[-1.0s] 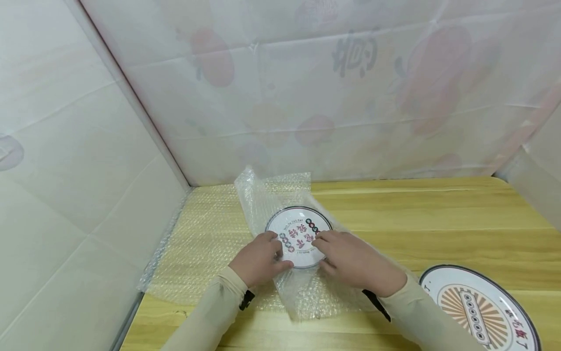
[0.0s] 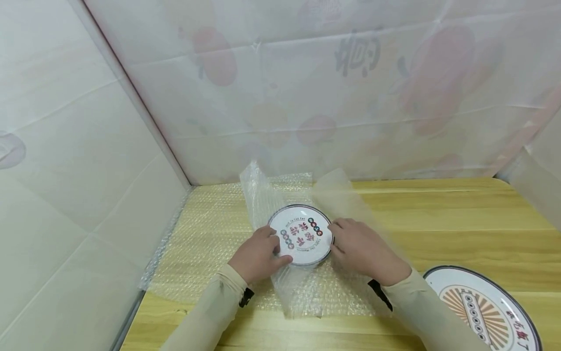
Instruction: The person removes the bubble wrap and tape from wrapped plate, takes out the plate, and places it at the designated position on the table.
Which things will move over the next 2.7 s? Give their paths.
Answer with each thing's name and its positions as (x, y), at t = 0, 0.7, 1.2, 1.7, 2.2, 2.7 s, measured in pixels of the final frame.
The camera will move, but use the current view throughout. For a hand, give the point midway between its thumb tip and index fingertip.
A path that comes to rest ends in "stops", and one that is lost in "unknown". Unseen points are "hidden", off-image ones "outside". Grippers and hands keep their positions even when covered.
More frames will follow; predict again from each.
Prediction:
left hand: (292, 261) (294, 253) (293, 255) (293, 256) (316, 258) (321, 253)
right hand: (340, 239) (354, 251) (355, 252) (357, 255) stops

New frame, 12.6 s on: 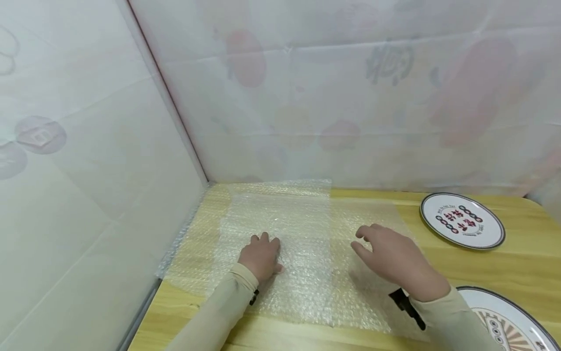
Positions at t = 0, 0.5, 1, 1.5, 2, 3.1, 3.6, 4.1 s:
left hand: (286, 264) (286, 264) (286, 266) (287, 263) (267, 240) (229, 249) (230, 246) (241, 228)
right hand: (364, 244) (360, 266) (356, 270) (360, 269) (359, 267) (357, 264) (356, 262) (355, 275)

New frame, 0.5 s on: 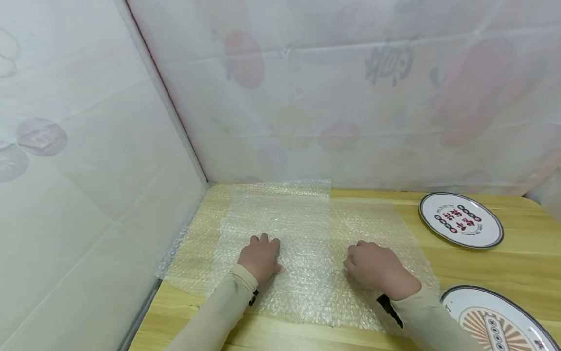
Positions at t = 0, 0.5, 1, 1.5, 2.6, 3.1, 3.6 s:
left hand: (286, 264) (286, 266) (287, 263) (267, 240) (229, 249) (230, 246) (241, 229)

